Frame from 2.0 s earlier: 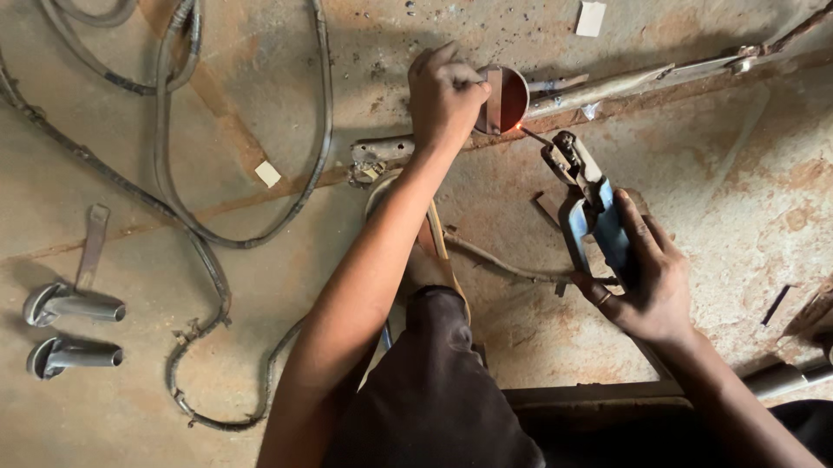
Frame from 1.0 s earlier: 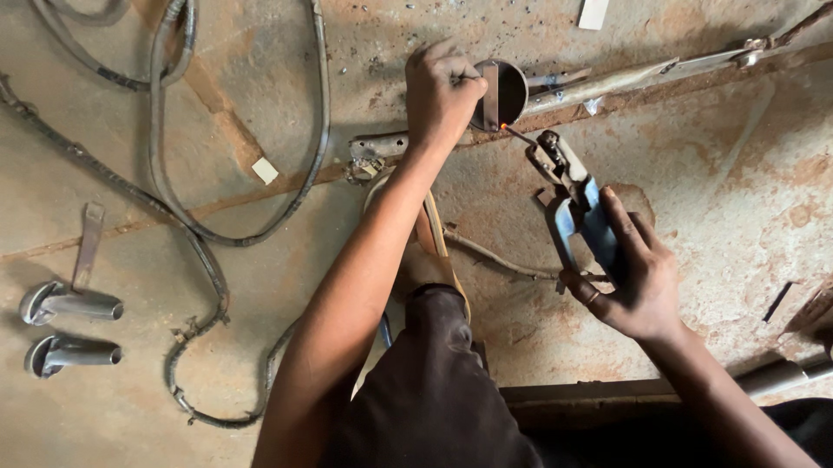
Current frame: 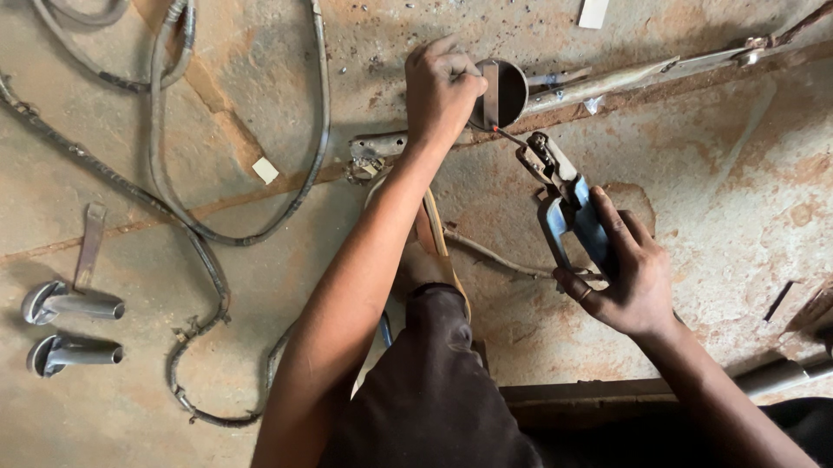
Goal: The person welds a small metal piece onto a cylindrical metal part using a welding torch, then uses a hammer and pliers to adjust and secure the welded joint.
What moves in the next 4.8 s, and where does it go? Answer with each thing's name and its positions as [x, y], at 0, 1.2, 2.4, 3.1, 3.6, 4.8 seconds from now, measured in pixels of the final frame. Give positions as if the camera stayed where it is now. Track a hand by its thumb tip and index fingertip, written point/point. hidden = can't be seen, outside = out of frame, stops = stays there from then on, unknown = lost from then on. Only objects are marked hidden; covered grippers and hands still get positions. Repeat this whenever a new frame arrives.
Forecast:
blue welding electrode holder: [578, 214] [579, 219] [583, 215] [600, 212] [602, 212] [627, 219]
left hand: [476, 85]/[475, 90] [471, 91]/[466, 86] [480, 86]/[477, 90] [472, 68]/[468, 64] [446, 57]/[445, 53] [409, 251]/[414, 226]
right hand: [561, 273]/[607, 188] [562, 274]/[589, 193] [568, 273]/[610, 188] [576, 268]/[630, 182] [575, 268]/[629, 181] [608, 276]/[651, 185]

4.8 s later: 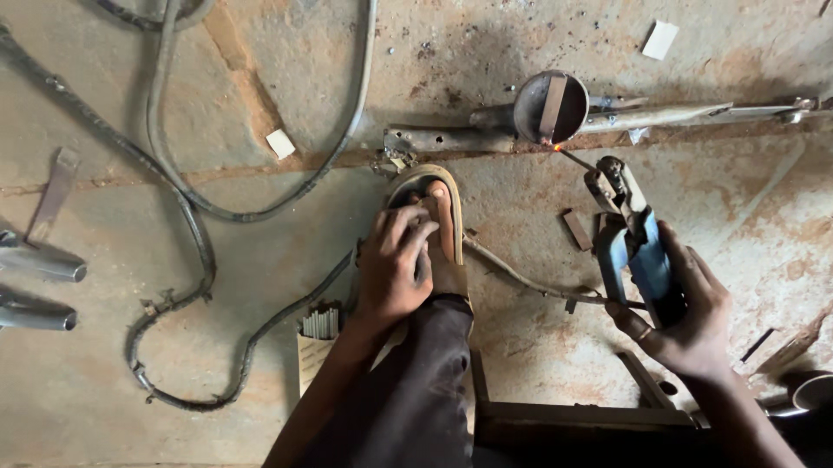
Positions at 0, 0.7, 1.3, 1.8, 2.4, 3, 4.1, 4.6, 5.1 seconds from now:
blue welding electrode holder: [640, 250] [630, 238] [630, 235] [636, 231] [644, 227] stops
left hand: [420, 251]/[432, 225] [423, 260]/[436, 229] [422, 257]/[437, 227] [415, 259]/[435, 229] [416, 257]/[435, 225] [412, 253]/[431, 219] [426, 248]/[440, 210] [412, 250]/[430, 217] [452, 276]/[435, 219]
right hand: [614, 302]/[668, 221] [606, 291]/[658, 209] [605, 289]/[659, 206] [608, 285]/[665, 201] [612, 280]/[658, 196] [619, 276]/[670, 193] [608, 270]/[668, 184] stops

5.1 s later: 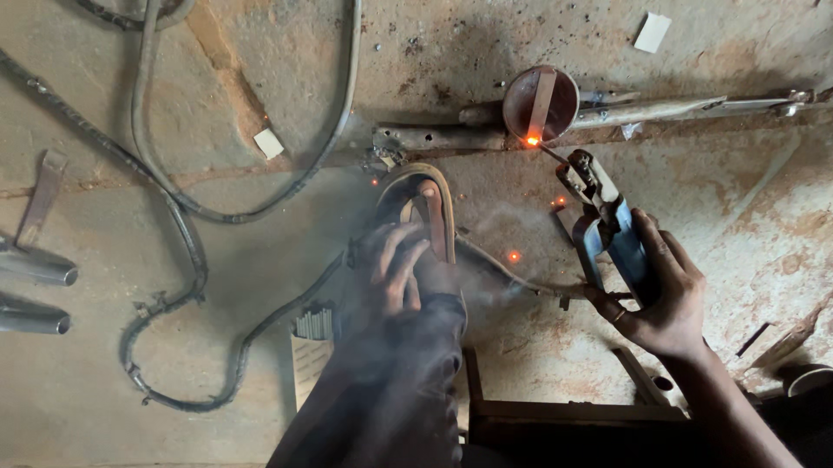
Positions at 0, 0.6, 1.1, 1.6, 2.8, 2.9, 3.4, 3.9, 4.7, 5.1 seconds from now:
blue welding electrode holder: [618, 239] [625, 244] [631, 243] [619, 240] [631, 250] [629, 250] [649, 247] [683, 241] [685, 244] [663, 233]
left hand: [440, 292]/[423, 237] [401, 268]/[420, 237] [403, 275]/[421, 242] [403, 278]/[422, 243] [406, 281]/[425, 246] [407, 281]/[426, 247] [410, 291]/[432, 257] [407, 288]/[423, 257] [416, 284]/[430, 254] [416, 291]/[425, 261]
right hand: [591, 288]/[640, 208] [592, 286]/[618, 233] [597, 293]/[648, 215] [587, 293]/[640, 211] [595, 298]/[650, 221] [594, 301]/[650, 222] [602, 295]/[631, 244] [717, 313]/[710, 251] [697, 298]/[676, 253] [716, 270]/[729, 252]

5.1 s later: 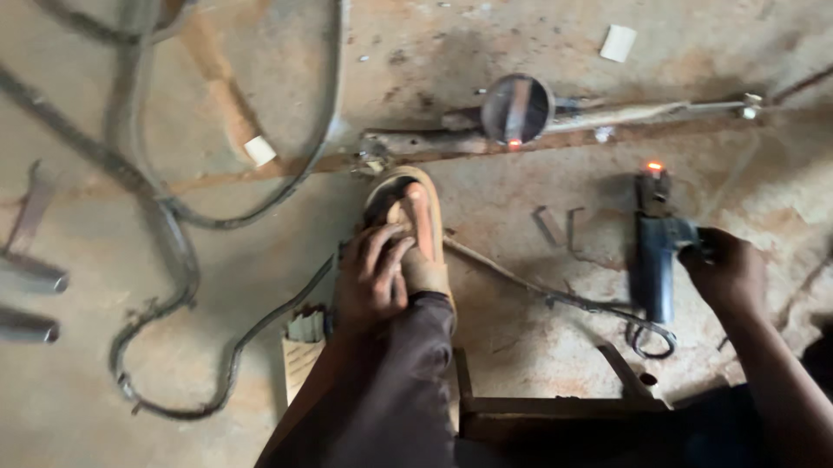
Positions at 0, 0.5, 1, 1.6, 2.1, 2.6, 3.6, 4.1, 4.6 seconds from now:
blue welding electrode holder: [656, 250] [671, 286] stops
blue-handled pliers: hidden hidden [379, 259] [379, 242] [397, 274] outside [455, 415] [559, 317] [586, 254]
left hand: [396, 266]/[406, 237] [378, 295]/[376, 258] [349, 329]/[334, 303] [411, 271]/[379, 236] [427, 314]/[384, 272] outside outside [477, 388]/[516, 327] [512, 308]/[553, 265]
right hand: [683, 254]/[697, 237] [636, 229]/[662, 210] [456, 251]/[463, 227] [440, 267]/[440, 244] [437, 272]/[434, 253] [574, 396]/[561, 372] [679, 365]/[696, 352] unknown

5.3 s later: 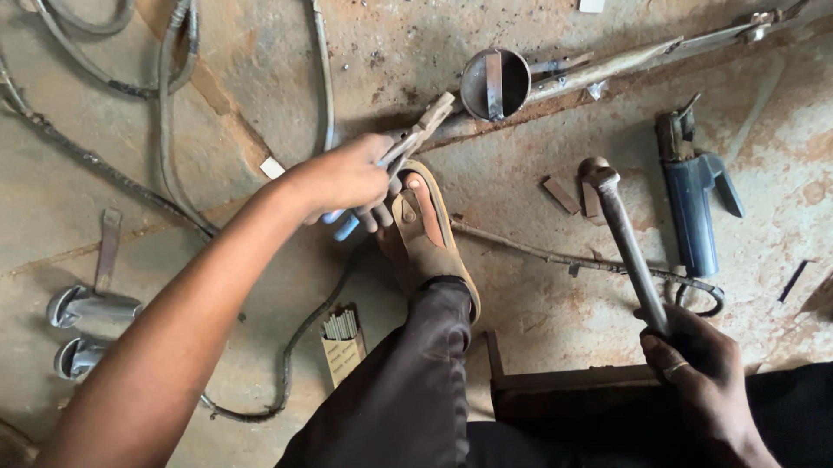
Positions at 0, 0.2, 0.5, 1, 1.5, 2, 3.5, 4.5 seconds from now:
metal cylinder with cross strip: [495, 85] [495, 85] [495, 85] [487, 92] [479, 95] [480, 118] [507, 110] [508, 99]
blue-handled pliers: [397, 156] [403, 144] [412, 140] [420, 119] [413, 123] [443, 111] stops
metal hammer: [630, 254] [627, 250] [630, 247] [627, 246] [631, 241] [599, 195] [616, 141] [611, 133]
left hand: [377, 189]/[403, 174] [390, 166]/[389, 163] [394, 163]/[388, 164] [401, 165]/[391, 151] [399, 164]/[382, 153] [408, 152]/[398, 125] [427, 182]/[403, 150] [412, 169]/[404, 148]
right hand: [648, 342]/[649, 336] [644, 336]/[646, 333] [649, 337]/[645, 325] [647, 333]/[641, 313] [654, 332]/[651, 309] [635, 272]/[624, 277] [630, 221]/[620, 223] [626, 213]/[615, 212]

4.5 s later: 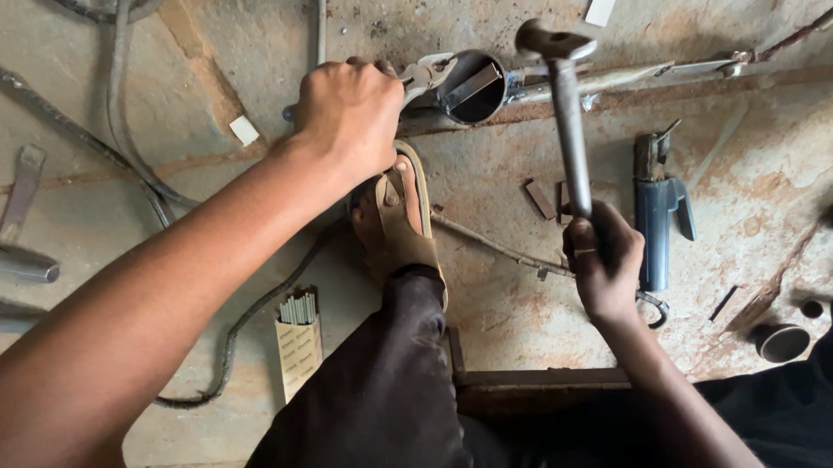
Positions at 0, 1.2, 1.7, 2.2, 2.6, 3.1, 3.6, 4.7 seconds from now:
metal cylinder with cross strip: [471, 87] [472, 58] [470, 56] [470, 54] [473, 62] [469, 34] [473, 28] [466, 24]
blue-handled pliers: [410, 82] [398, 81] [390, 92] [395, 85] [395, 85] [398, 35] [400, 40] [394, 27]
metal hammer: [571, 137] [571, 151] [573, 154] [573, 150] [578, 148] [561, 67] [540, 76] [536, 79]
left hand: [369, 139]/[362, 115] [362, 135]/[354, 106] [362, 136]/[352, 130] [372, 125]/[368, 91] [355, 131]/[358, 72] [356, 86]/[345, 64] [360, 87]/[355, 63] [356, 79]/[349, 54]
right hand: [574, 217]/[563, 215] [582, 227]/[573, 219] [583, 228]/[575, 220] [585, 223]/[577, 218] [590, 219]/[580, 213] [571, 156]/[561, 158] [568, 143]/[555, 146] [549, 157]/[539, 157]

